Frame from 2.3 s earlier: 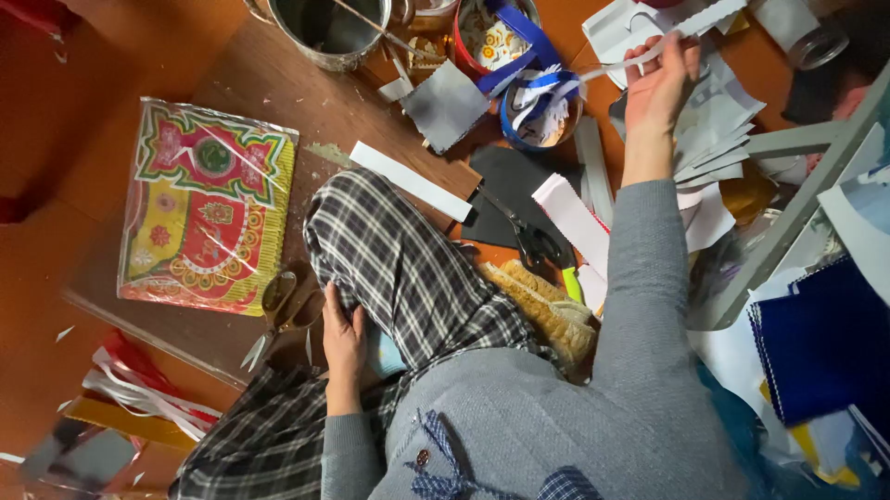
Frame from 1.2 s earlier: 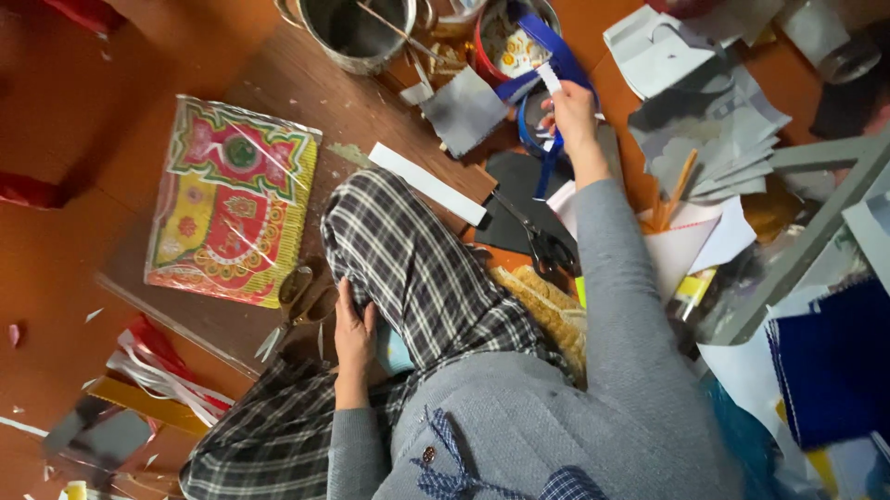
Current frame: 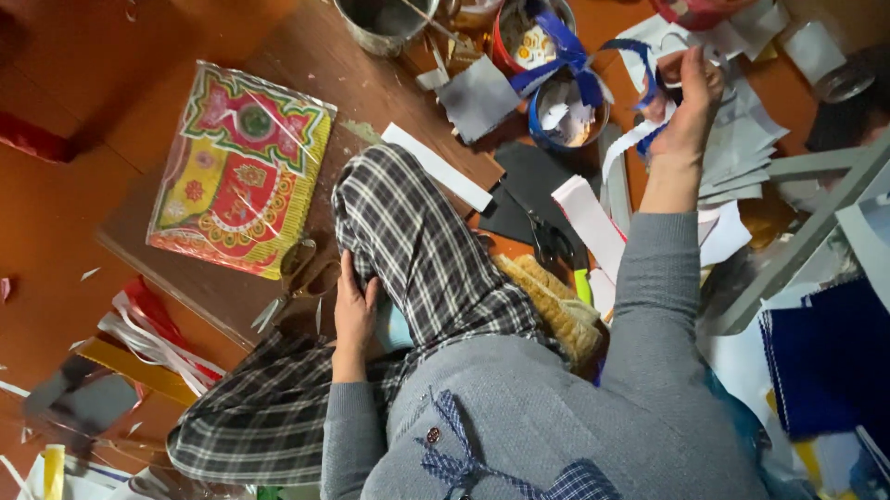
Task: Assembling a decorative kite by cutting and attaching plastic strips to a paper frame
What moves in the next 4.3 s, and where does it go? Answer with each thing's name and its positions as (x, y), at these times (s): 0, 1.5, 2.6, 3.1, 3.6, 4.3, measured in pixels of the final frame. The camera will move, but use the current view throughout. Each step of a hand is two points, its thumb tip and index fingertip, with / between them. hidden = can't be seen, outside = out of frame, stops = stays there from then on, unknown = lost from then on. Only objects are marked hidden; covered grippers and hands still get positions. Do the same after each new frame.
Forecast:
white and blue zigzag strip bunch: (637, 132) (517, 153) stops
gray square sheet: (477, 99) (617, 86) (676, 137) stops
blue serrated strip: (537, 75) (537, 75) (514, 77) (404, 301) (333, 472) (299, 373)
left hand: (375, 281)/(345, 252) (374, 280)/(345, 256) (373, 281)/(344, 259) (368, 285)/(346, 252) (361, 348)/(360, 316) (348, 326)/(363, 321)
right hand: (693, 52)/(660, 74) (636, 105)/(635, 105) (562, 52)/(563, 46) (414, 217)/(407, 209) (327, 340)/(320, 336) (324, 275)/(311, 270)

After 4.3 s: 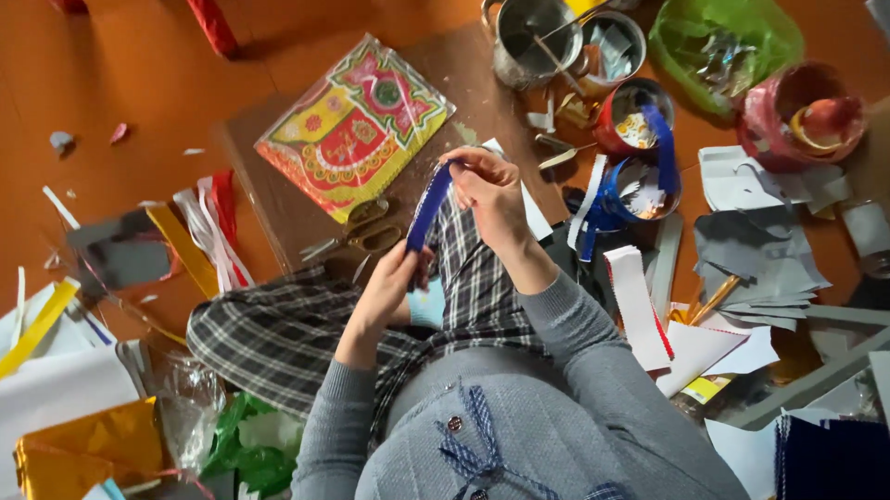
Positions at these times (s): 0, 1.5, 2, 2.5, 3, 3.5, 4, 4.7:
blue serrated strip: (428, 208) (372, 217) (365, 239) (363, 245) (318, 234) (287, 244) (291, 239) (290, 206)
black-handled scissors: (584, 275) (584, 275) (584, 275) (584, 275) (584, 275) (584, 275) (584, 275) (477, 276)
left hand: (416, 252)/(430, 253) (375, 219)/(386, 209) (349, 210)/(355, 202) (312, 217)/(349, 200) (324, 237)/(321, 243) (296, 245)/(296, 250) (312, 233)/(307, 243) (303, 210)/(295, 222)
right hand: (452, 168)/(445, 160) (391, 238)/(399, 231) (394, 257)/(396, 250) (387, 263)/(389, 258) (346, 244)/(345, 244) (500, 182)/(499, 182) (611, 287)/(610, 281) (481, 298)/(460, 269)

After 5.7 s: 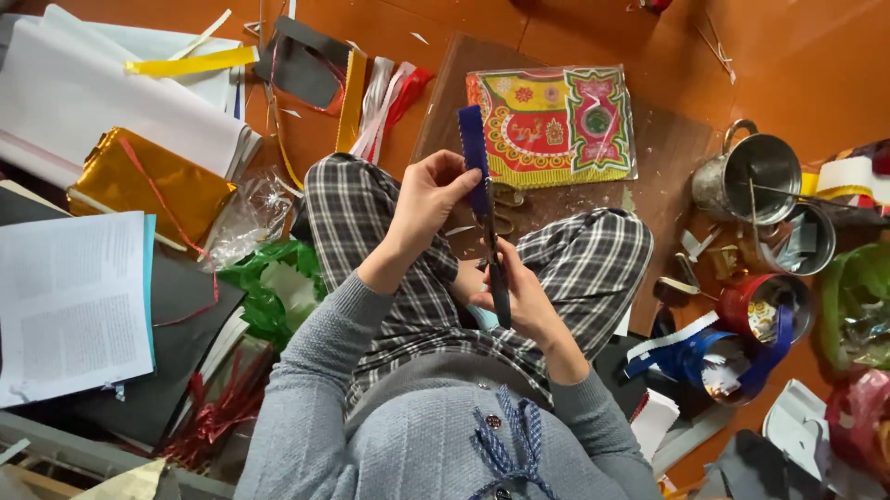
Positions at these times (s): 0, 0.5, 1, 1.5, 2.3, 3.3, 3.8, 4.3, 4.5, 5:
blue serrated strip: (476, 157) (467, 155) (449, 168) (439, 176) (359, 145) (493, 201) (601, 254) (634, 304) (672, 330) (758, 365)
black-handled scissors: (495, 264) (487, 256) (471, 252) (460, 248) (390, 200) (668, 256) (666, 271) stops
left hand: (484, 173)/(475, 172) (470, 162)/(459, 157) (437, 145)/(435, 147) (423, 154)/(422, 155) (331, 100)/(330, 100) (515, 173)/(525, 173) (630, 239)/(635, 235) (636, 306)/(648, 294) (639, 313)/(653, 305) (645, 314)/(655, 312)
right hand: (469, 300)/(485, 236) (461, 287)/(477, 239) (444, 282)/(455, 226) (430, 281)/(443, 233) (355, 211)/(367, 162) (648, 283)/(665, 260) (636, 260)/(651, 251) (669, 303)/(663, 303) (705, 328)/(722, 328) (824, 372)/(847, 355)

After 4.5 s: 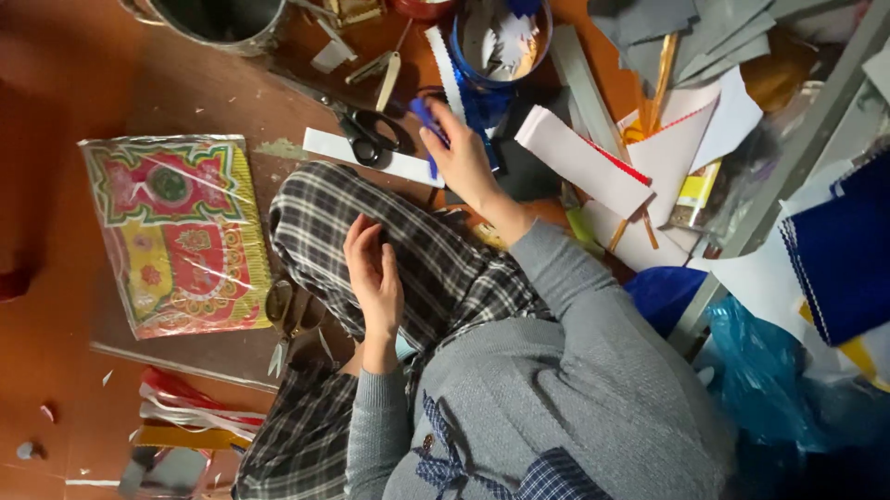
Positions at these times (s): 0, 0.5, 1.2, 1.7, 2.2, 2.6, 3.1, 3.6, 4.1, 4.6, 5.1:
blue serrated strip: (430, 128) (468, 71) (462, 81) (455, 89) (467, 91) stops
long blue serrated strip: (523, 6) (523, 6) (523, 6) (523, 6) (523, 6) outside (293, 162) (278, 419) (258, 417) (285, 438) (251, 405)
left hand: (386, 248)/(376, 228) (386, 246)/(384, 229) (387, 249)/(385, 235) (384, 250)/(385, 237) (382, 251)/(387, 241) (382, 251)/(387, 241) (355, 271)/(347, 249) (258, 434)/(254, 412) (249, 413)/(243, 395) (213, 477)/(209, 459) (256, 397)/(249, 380)
right hand: (418, 126)/(420, 97) (465, 41)/(439, 11) (462, 130)/(465, 95) (463, 145)/(453, 110) (530, 18)/outside outside (366, 183)/(367, 188) (333, 385)/(346, 388) (313, 388)/(328, 391) (325, 397)/(348, 399) (314, 375)/(314, 380)

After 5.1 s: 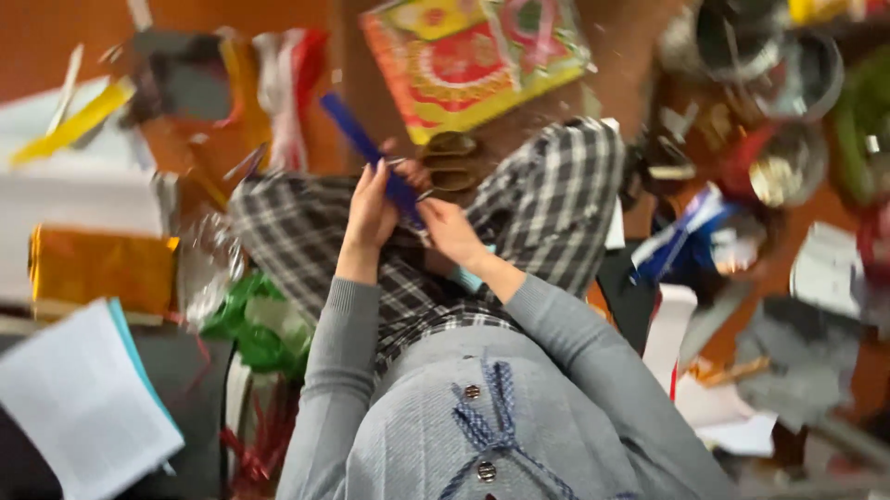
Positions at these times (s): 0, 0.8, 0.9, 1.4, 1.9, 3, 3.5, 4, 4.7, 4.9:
long blue serrated strip: (373, 157) (362, 91) (352, 75) (307, 140) (282, 179) (273, 185) (265, 183) (280, 175) (312, 185) (316, 181)
black-handled scissors: hidden (637, 148) (643, 135) (441, 251) (409, 281) (404, 279) (401, 283) (407, 274) stops
left hand: (387, 160)/(389, 146) (374, 97)/(380, 96) (371, 85)/(381, 79) (290, 134)/(306, 122) (268, 178)/(287, 161) (265, 190)/(287, 172) (253, 196)/(277, 207) (273, 195)/(305, 212) (303, 201)/(330, 215) (289, 196)/(318, 192)
right hand: (422, 207)/(413, 208) (627, 174)/(658, 140) (627, 163)/(665, 131) (442, 303)/(419, 254) (398, 324)/(377, 280) (392, 316)/(379, 283) (386, 323)/(375, 284) (387, 314)/(379, 269) (385, 300)/(387, 247) (384, 302)/(381, 253)

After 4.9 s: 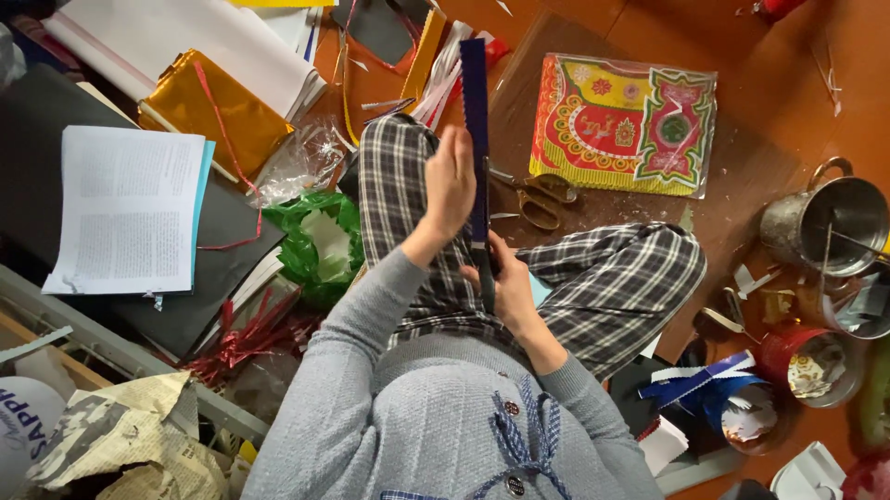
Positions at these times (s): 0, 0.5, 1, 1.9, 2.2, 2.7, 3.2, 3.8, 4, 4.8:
long blue serrated strip: (477, 139) (472, 171) (475, 171) (493, 189) (493, 203) (502, 219) (511, 202) (514, 195) (506, 216) (511, 222)
black-handled scissors: (484, 256) (484, 265) (485, 265) (496, 244) (495, 247) (506, 242) (512, 227) (563, 199) (684, 220) (662, 334)
narrow blue strip offcut: hidden hidden hidden hidden hidden hidden hidden (516, 210) (602, 251) (693, 348)
left hand: (458, 135)/(474, 148) (462, 94)/(458, 121) (465, 99)/(464, 118) (500, 138)/(494, 152) (497, 142)/(495, 159) (513, 157)/(507, 175) (527, 152)/(541, 182) (517, 165)/(524, 177) (520, 161)/(529, 165) (525, 168)/(535, 177)
right hand: (458, 269)/(479, 228) (456, 272)/(472, 230) (453, 274)/(473, 234) (460, 250)/(484, 202) (461, 256)/(486, 216) (471, 250)/(500, 207) (483, 230)/(505, 202) (539, 210)/(561, 189) (646, 244)/(680, 232) (656, 340)/(674, 334)

